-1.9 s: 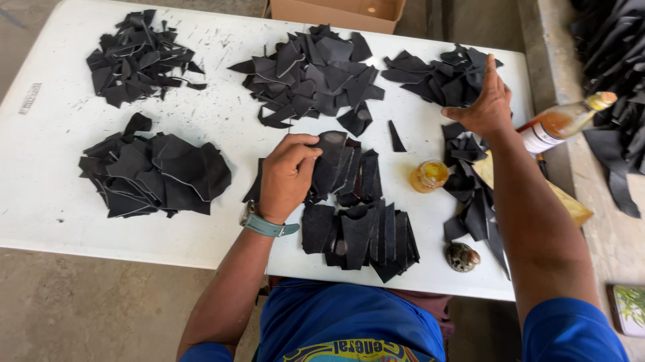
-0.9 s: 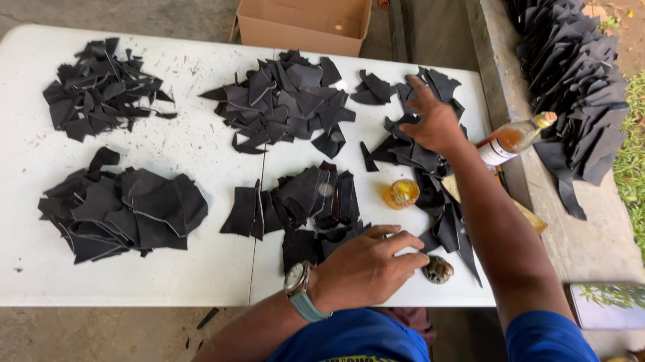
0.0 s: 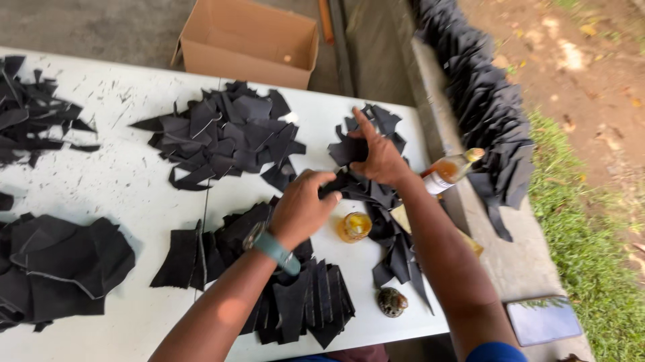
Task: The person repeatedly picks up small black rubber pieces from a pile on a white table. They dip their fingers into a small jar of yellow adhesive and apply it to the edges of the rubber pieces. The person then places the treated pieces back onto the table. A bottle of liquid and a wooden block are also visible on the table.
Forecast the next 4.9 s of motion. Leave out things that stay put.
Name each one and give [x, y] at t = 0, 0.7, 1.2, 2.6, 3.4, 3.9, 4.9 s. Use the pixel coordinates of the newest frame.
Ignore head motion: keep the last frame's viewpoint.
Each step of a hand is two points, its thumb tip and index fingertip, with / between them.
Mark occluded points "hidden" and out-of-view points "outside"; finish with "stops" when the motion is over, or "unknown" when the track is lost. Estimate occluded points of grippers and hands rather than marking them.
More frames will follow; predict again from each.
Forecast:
black rubber piece with a narrow notched tip: [348, 151] [358, 156] [351, 234] [371, 252] [352, 270] [352, 284] [349, 280]
left hand: [337, 198]/[331, 178] [368, 158]/[373, 153] [346, 247]/[343, 220] [337, 264]/[358, 257] [345, 296]/[355, 258] [345, 312]/[358, 263] [342, 304]/[354, 256]
right hand: [354, 168]/[357, 107] [397, 233]/[415, 192] [363, 247]/[367, 225] [393, 235]/[445, 181] [425, 337]/[401, 274] [392, 348]/[386, 290] outside/[366, 325]

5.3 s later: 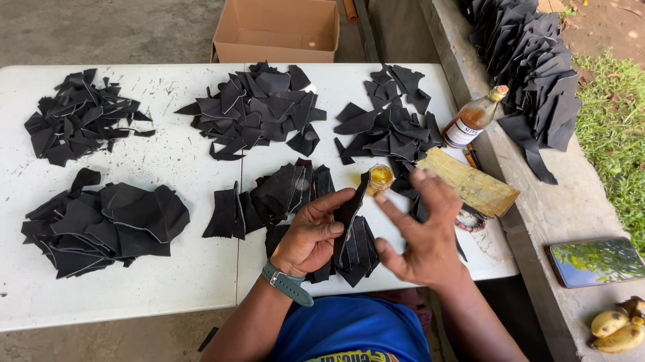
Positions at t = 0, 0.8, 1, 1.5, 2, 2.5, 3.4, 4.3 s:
black rubber piece with a narrow notched tip: [350, 209] [343, 187] [341, 186] [345, 184] [328, 183] [333, 185] [334, 187] [343, 185]
left hand: [340, 228]/[351, 194] [340, 217]/[342, 177] [341, 218]/[341, 180] [351, 222]/[351, 191] [324, 212]/[322, 185] [329, 218]/[330, 186] [330, 218]/[332, 192] [331, 218]/[338, 184]
right hand: [374, 238]/[375, 197] [370, 270]/[357, 229] [377, 262]/[361, 231] [384, 257]/[378, 204] [385, 192]/[384, 173] [385, 193]/[383, 174] [372, 194]/[376, 177] [366, 252]/[345, 223]

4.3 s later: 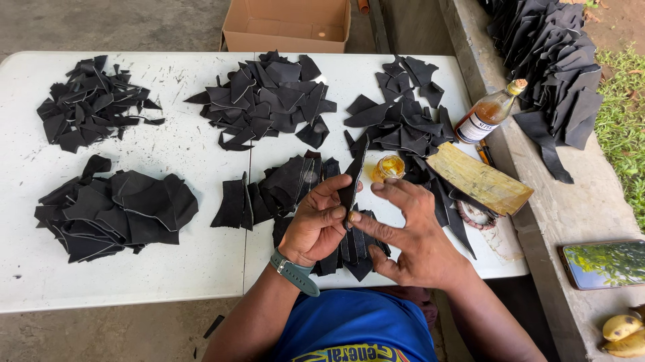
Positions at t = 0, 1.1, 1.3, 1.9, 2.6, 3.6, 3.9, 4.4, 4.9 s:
black rubber piece with a narrow notched tip: [353, 179] [354, 183] [356, 193] [354, 186] [363, 199] [355, 201] [342, 190] [292, 173] [289, 177]
left hand: [340, 212]/[348, 178] [341, 210]/[349, 180] [346, 218]/[354, 186] [344, 209]/[351, 178] [354, 220]/[362, 190] [353, 214]/[348, 166] [340, 204]/[327, 157] [280, 189]/[285, 183] [262, 181]/[283, 183]
right hand: [375, 247]/[354, 217] [368, 285]/[349, 261] [377, 241]/[365, 212] [369, 271]/[352, 251] [379, 257]/[364, 234] [427, 205]/[439, 166] [425, 206]/[441, 169] [406, 155]/[413, 108] [401, 151]/[413, 106]

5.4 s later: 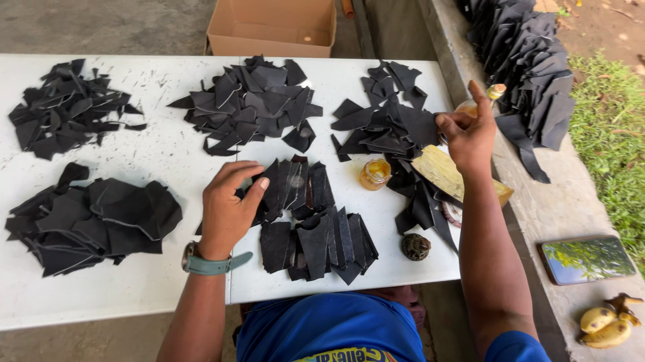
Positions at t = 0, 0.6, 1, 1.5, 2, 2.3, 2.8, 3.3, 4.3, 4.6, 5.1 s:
triangular black rubber piece: [417, 126] [364, 194] [333, 177] [336, 191] [336, 197] [346, 211] [348, 214] [346, 211] [348, 204] [342, 194] [337, 190]
left hand: [265, 183]/[263, 169] [356, 199]/[359, 181] [323, 184]/[330, 170] [338, 197]/[330, 187] [333, 200]/[325, 181] [345, 217]/[346, 190] [346, 222]/[351, 191] [340, 217]/[347, 185] [348, 216]/[349, 182] [350, 211]/[345, 171] [345, 206]/[341, 164]
right hand: [437, 120]/[471, 87] [381, 169]/[387, 134] [369, 194]/[375, 174] [370, 192]/[373, 176] [441, 184]/[434, 151] [407, 231]/[386, 190] [383, 224]/[376, 182] [380, 244]/[366, 214] [370, 251]/[361, 206] [385, 251]/[362, 197] [363, 246]/[360, 210]

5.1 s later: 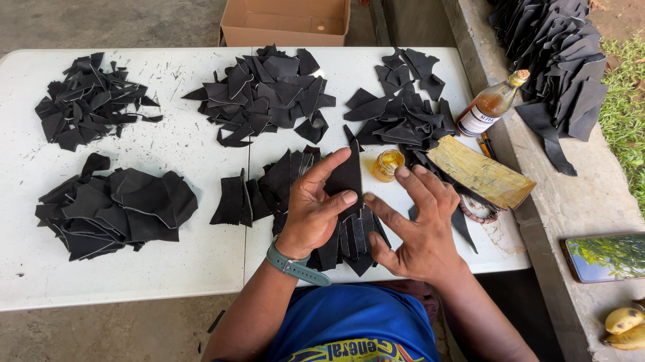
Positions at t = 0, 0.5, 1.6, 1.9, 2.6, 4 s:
triangular black rubber piece: [346, 181] [351, 189] [356, 213] [354, 208] [325, 194] hidden
left hand: [354, 197]/[350, 154] [350, 203]/[352, 157] [346, 228]/[361, 187] [347, 220]/[358, 179] [329, 203]/[322, 171] [343, 177]/[358, 169]
right hand: [371, 238]/[368, 201] [385, 271]/[368, 230] [385, 217]/[387, 171] [376, 243]/[370, 204] [431, 150]/[446, 117] [386, 185]/[395, 146]

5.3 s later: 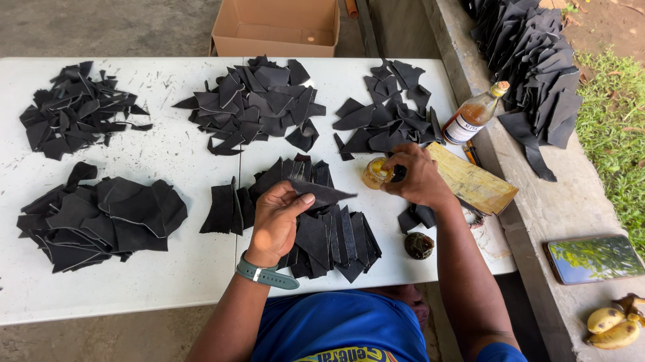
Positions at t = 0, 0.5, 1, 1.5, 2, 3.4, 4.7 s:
pointed black rubber piece: [319, 193] [325, 194] [347, 212] [351, 216] [346, 213] [335, 203] [340, 188]
left hand: [310, 198]/[305, 186] [327, 210]/[313, 185] [342, 216]/[347, 186] [346, 219]/[353, 188] [342, 214]/[349, 183] [333, 222]/[335, 185] [347, 206]/[344, 167]
right hand: [382, 191]/[386, 169] [378, 194]/[380, 172] [389, 237]/[376, 192] [377, 219]/[374, 178] [371, 245]/[360, 215] [379, 191]/[381, 173] [387, 242]/[365, 190]

